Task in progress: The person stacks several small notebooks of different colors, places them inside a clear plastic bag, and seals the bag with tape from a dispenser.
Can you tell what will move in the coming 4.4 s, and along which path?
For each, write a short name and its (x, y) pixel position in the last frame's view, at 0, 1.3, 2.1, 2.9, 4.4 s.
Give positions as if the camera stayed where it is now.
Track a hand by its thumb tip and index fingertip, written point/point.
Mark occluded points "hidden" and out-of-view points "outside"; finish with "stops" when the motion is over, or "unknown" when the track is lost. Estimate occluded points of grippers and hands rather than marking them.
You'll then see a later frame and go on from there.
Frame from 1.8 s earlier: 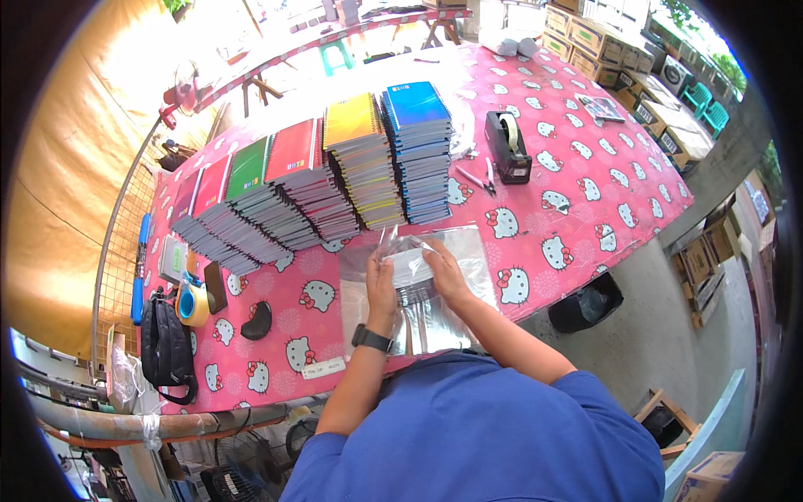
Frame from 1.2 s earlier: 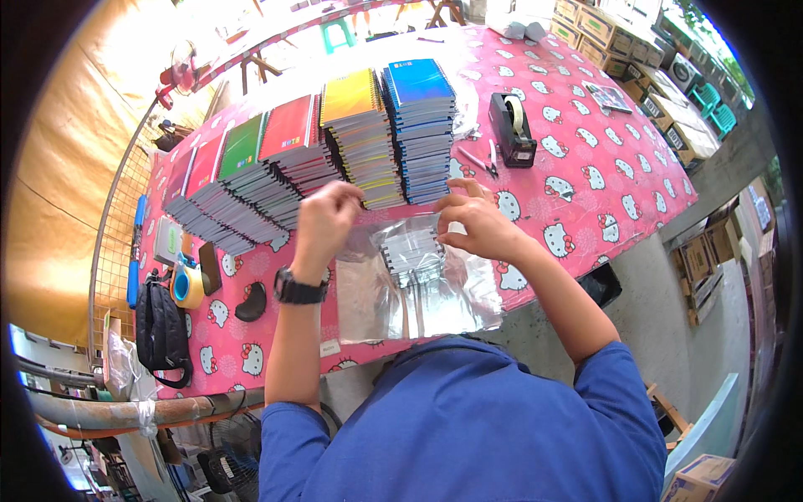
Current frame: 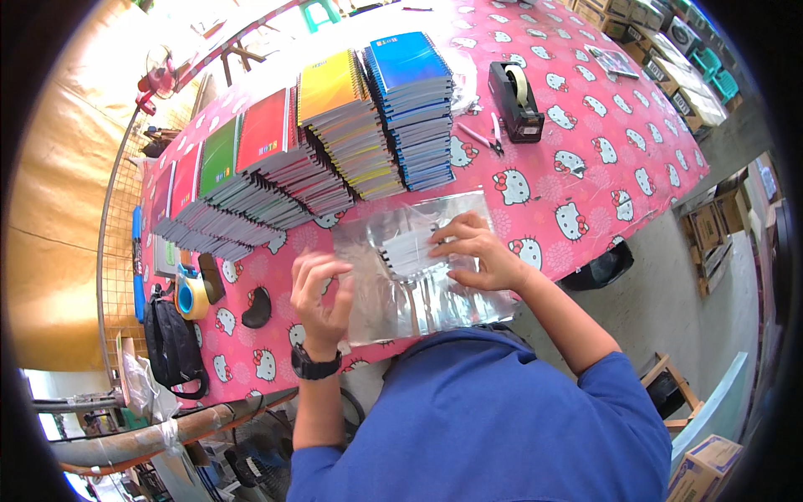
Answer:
left hand: (375, 285)/(370, 278) (408, 300)/(411, 264) (413, 309)/(425, 258) (420, 276)/(396, 234) (443, 289)/(417, 254)
right hand: (453, 276)/(435, 256) (529, 105)/(531, 108) (409, 252)/(433, 228) (425, 260)/(419, 246) (529, 123)/(530, 125)

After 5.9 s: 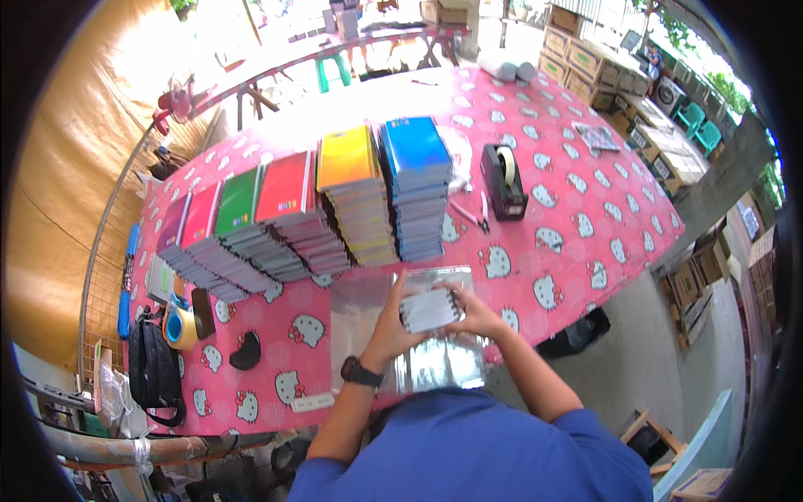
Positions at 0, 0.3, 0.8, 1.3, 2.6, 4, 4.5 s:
left hand: (435, 334)/(405, 273) (413, 292)/(400, 255) (402, 334)/(406, 325) (406, 349)/(431, 322) (424, 359)/(435, 323) (428, 333)/(427, 310) (420, 318)/(411, 297)
right hand: (444, 329)/(437, 285) (454, 279)/(455, 269) (473, 334)/(445, 321) (461, 329)/(431, 312) (460, 276)/(468, 278) (444, 334)/(435, 316) (431, 325)/(436, 308)

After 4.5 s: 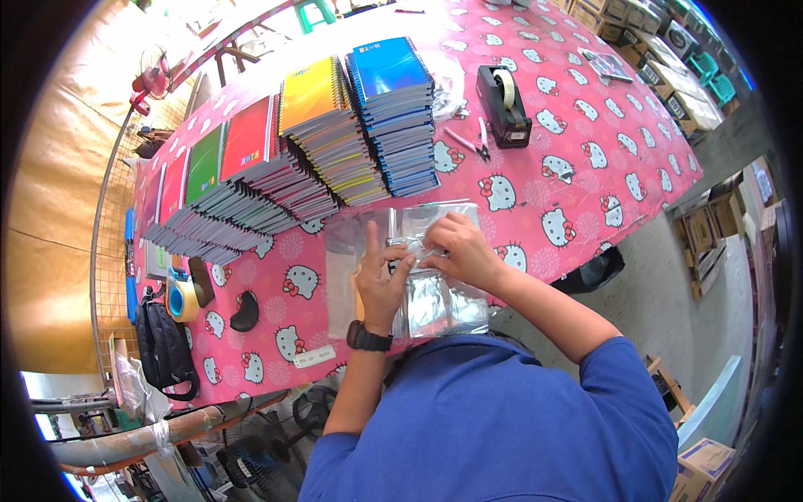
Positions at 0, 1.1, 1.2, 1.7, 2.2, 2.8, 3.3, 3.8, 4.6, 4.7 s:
plastic-wrapped bundle of small notebooks: (419, 260) (415, 259) (419, 257) (422, 257) (427, 257) (568, 141) (551, 123) stops
purple spiral notebook: (152, 200) (152, 200) (152, 200) (152, 200) (152, 200) (152, 200) (152, 200) (152, 200) (153, 225) (153, 225)
clear plastic wrapping sheet: (406, 274) (406, 274) (406, 274) (406, 274) (406, 274) (406, 274) (397, 270) (352, 301) (329, 312) (329, 312)
left hand: (412, 260)/(400, 238) (450, 288)/(427, 255) (453, 287)/(431, 252) (452, 289)/(432, 245) (432, 284)/(431, 232) (463, 266)/(456, 233) (402, 300)/(373, 273) (328, 300)/(313, 285) (179, 308)/(163, 300) (177, 306)/(160, 298)
right hand: (424, 267)/(429, 248) (512, 125)/(514, 130) (516, 141)/(516, 148) (415, 251)/(424, 225) (422, 240)/(438, 238) (555, 170)/(578, 134) (447, 251)/(439, 228) (200, 256)/(183, 245) (169, 225)/(159, 218) (168, 225)/(160, 218)

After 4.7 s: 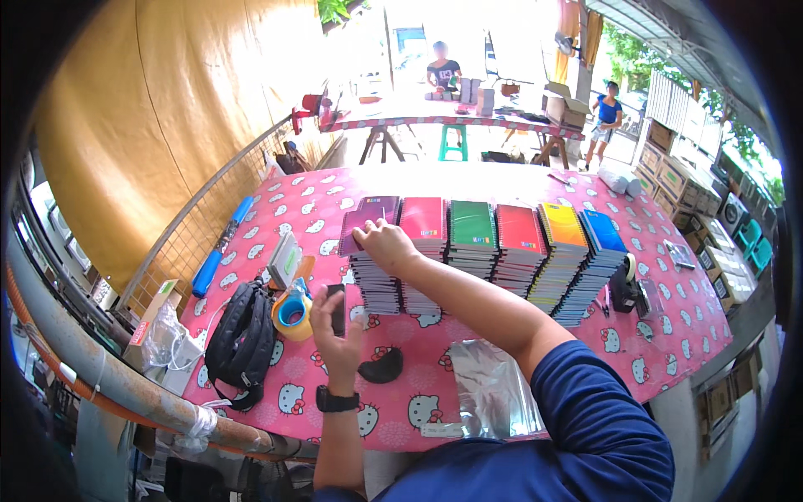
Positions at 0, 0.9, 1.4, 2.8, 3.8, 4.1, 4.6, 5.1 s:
purple spiral notebook: (360, 231) (472, 408) hidden (464, 369) (454, 370) (458, 370) stops
pink spiral notebook: (424, 217) (412, 225) (474, 383) (461, 377) stops
green spiral notebook: (473, 223) (473, 223) (473, 223) (469, 409) (472, 410) (473, 409) (471, 408) (468, 422)
red spiral notebook: (519, 230) (519, 230) (519, 230) (519, 230) (519, 230) (473, 361) (507, 355) (474, 409)
left hand: (361, 318)/(345, 298) (464, 406)/(455, 398) (444, 386)/(448, 390) (456, 402)/(450, 395) (447, 396)/(446, 398) (452, 400)/(450, 396) (451, 400)/(447, 398) (458, 405)/(449, 393)
right hand: (369, 243)/(362, 231) (432, 241)/(432, 240) (493, 347)/(492, 354) (534, 240)/(534, 237) (488, 318)/(492, 278) (477, 358)/(470, 342) (508, 353)/(504, 342) (552, 269)/(552, 252)

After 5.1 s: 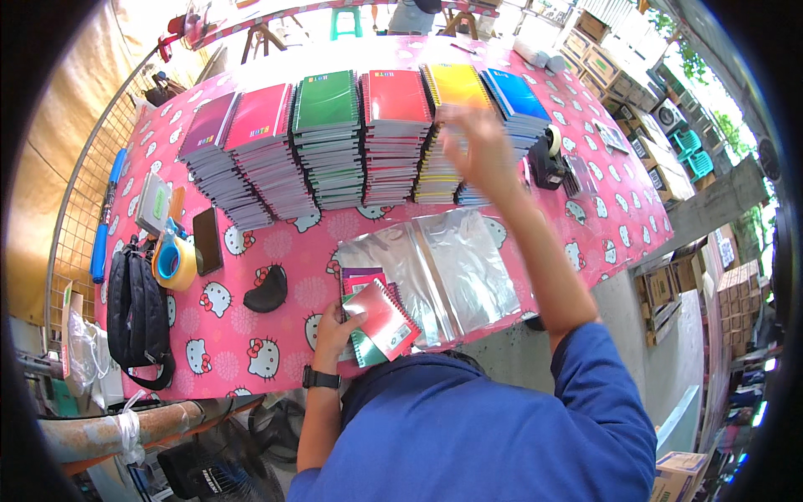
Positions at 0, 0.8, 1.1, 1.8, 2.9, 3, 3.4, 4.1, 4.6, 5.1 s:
pink spiral notebook: (363, 282) (367, 279) (372, 280) (378, 276) hidden hidden hidden hidden hidden hidden
red spiral notebook: (381, 319) (386, 318) (402, 308) (409, 308) hidden hidden hidden hidden hidden hidden
yellow spiral notebook: (457, 87) (395, 250) (381, 323) (387, 320) hidden hidden hidden hidden hidden hidden
blue spiral notebook: (516, 94) (516, 94) (516, 94) (535, 87) (448, 286) (445, 285) (445, 272) (443, 282) (438, 290) (443, 307)
left hand: (364, 315)/(352, 300) (324, 307)/(341, 298) (367, 318)/(334, 295) (372, 313)/(341, 294) (442, 303)/(412, 255) (439, 300)/(410, 255) (439, 292)/(409, 252) (446, 295)/(410, 258) (408, 310)/(392, 296) (436, 309)/(381, 264)
right hand: (446, 138)/(443, 115) (462, 252)/(460, 237) (423, 290)/(423, 278) (563, 89)/(560, 75) (463, 290)/(448, 246) (461, 291)/(446, 249) (454, 278)/(442, 246) (456, 290)/(451, 247) (455, 293)/(441, 245) (452, 309)/(440, 263)

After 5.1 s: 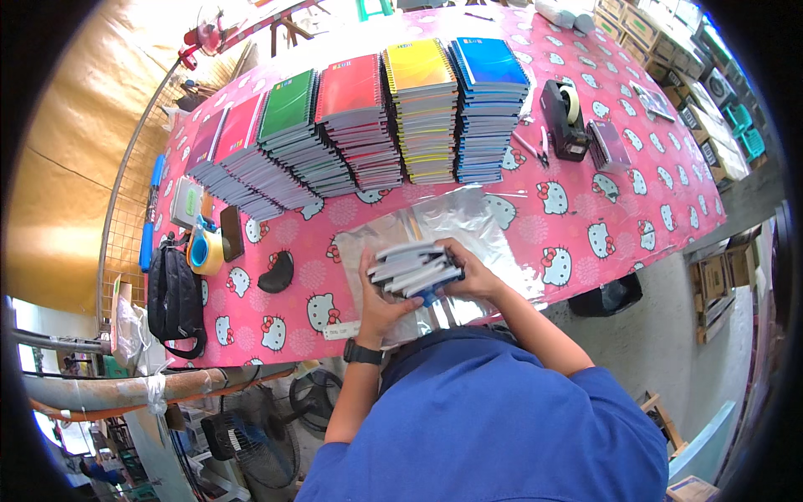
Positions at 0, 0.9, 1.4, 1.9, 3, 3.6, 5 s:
blue spiral notebook: (425, 290) (428, 294) (423, 261) (418, 263) (421, 267) stops
left hand: (417, 293)/(365, 246) (435, 303)/(405, 266) (424, 260)/(406, 245) (418, 255)/(405, 261) (411, 258)/(386, 266) (382, 301)/(357, 290) (441, 280)/(393, 255)
right hand: (441, 292)/(431, 244) (432, 300)/(426, 254) (466, 248)/(462, 216) (477, 217)/(481, 205) (468, 205)/(469, 194) (473, 215)/(475, 207) (440, 228)/(445, 225)

